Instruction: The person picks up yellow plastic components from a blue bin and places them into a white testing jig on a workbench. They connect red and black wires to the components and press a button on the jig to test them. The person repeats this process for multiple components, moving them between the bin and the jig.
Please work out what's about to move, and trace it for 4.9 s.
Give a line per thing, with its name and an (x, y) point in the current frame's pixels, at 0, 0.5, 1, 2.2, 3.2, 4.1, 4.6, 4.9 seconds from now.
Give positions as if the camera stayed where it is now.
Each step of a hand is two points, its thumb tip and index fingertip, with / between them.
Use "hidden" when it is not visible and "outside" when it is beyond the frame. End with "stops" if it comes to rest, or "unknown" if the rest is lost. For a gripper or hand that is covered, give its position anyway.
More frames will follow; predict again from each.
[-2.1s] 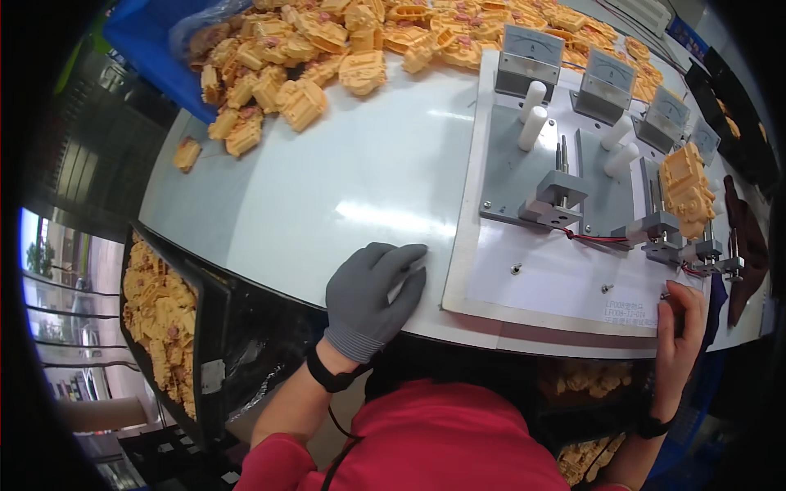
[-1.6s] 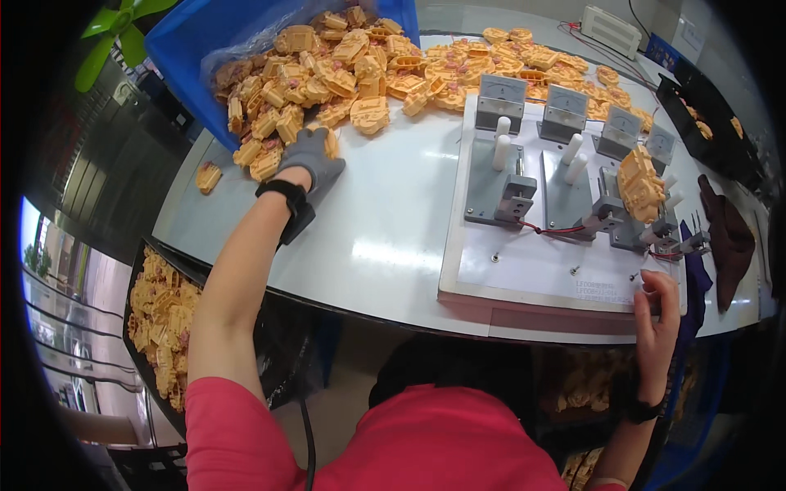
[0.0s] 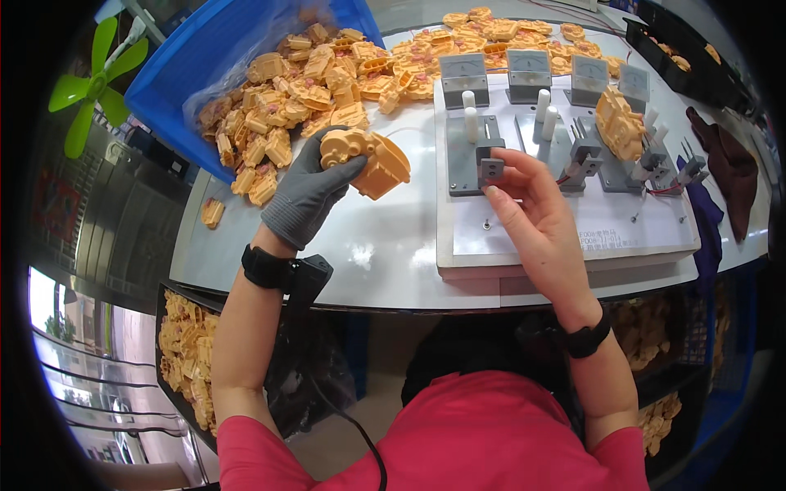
yellow plastic component: (366, 160) (375, 117) (390, 118) (469, 136) (472, 121) stops
yellow plastic component: (349, 117) (349, 117) (349, 117) (349, 117) (367, 147) (413, 81) (441, 63) (451, 47)
grey sliding probe block: (491, 169) (494, 188) (493, 188) (491, 184) (492, 173) stops
left hand: (356, 160)/(350, 133) (377, 140)/(356, 104) (392, 144)/(371, 110) (448, 130)/(502, 91) (367, 173)/(359, 141) (334, 96)/(392, 79) (377, 59)/(421, 55) (391, 59)/(450, 57)
right hand: (492, 196)/(493, 159) (483, 212)/(488, 183) (481, 213)/(485, 182) (487, 210)/(496, 173) (497, 217)/(512, 182) (584, 180)/(599, 155) (580, 174)/(590, 147) (574, 181)/(587, 150)

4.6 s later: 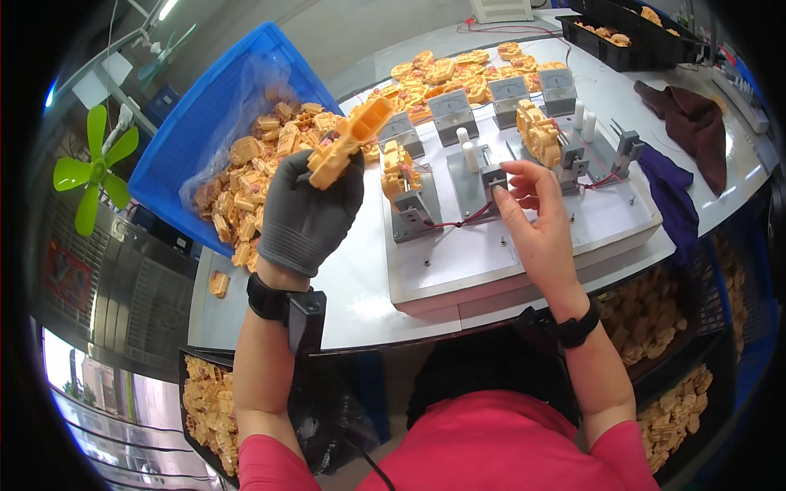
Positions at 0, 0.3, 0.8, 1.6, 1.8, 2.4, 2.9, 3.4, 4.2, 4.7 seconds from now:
yellow plastic component: (350, 142) (350, 130) (357, 128) (411, 132) (437, 124) (469, 152) (468, 151) (459, 142) (469, 149) (468, 153)
left hand: (307, 150)/(343, 134) (316, 148)/(361, 132) (323, 135)/(366, 129) (382, 122)/(392, 106) (427, 104)/(419, 97) (490, 137)/(471, 110) (477, 147)/(474, 128) (470, 118)/(464, 110) (475, 125)/(468, 110) (476, 127)/(468, 116)
right hand: (498, 195)/(505, 167) (493, 204)/(498, 173) (493, 205)/(496, 175) (491, 206)/(496, 189) (492, 205)/(497, 194) (490, 206)/(497, 193) (494, 193)/(500, 190) (491, 195)/(497, 194) stops

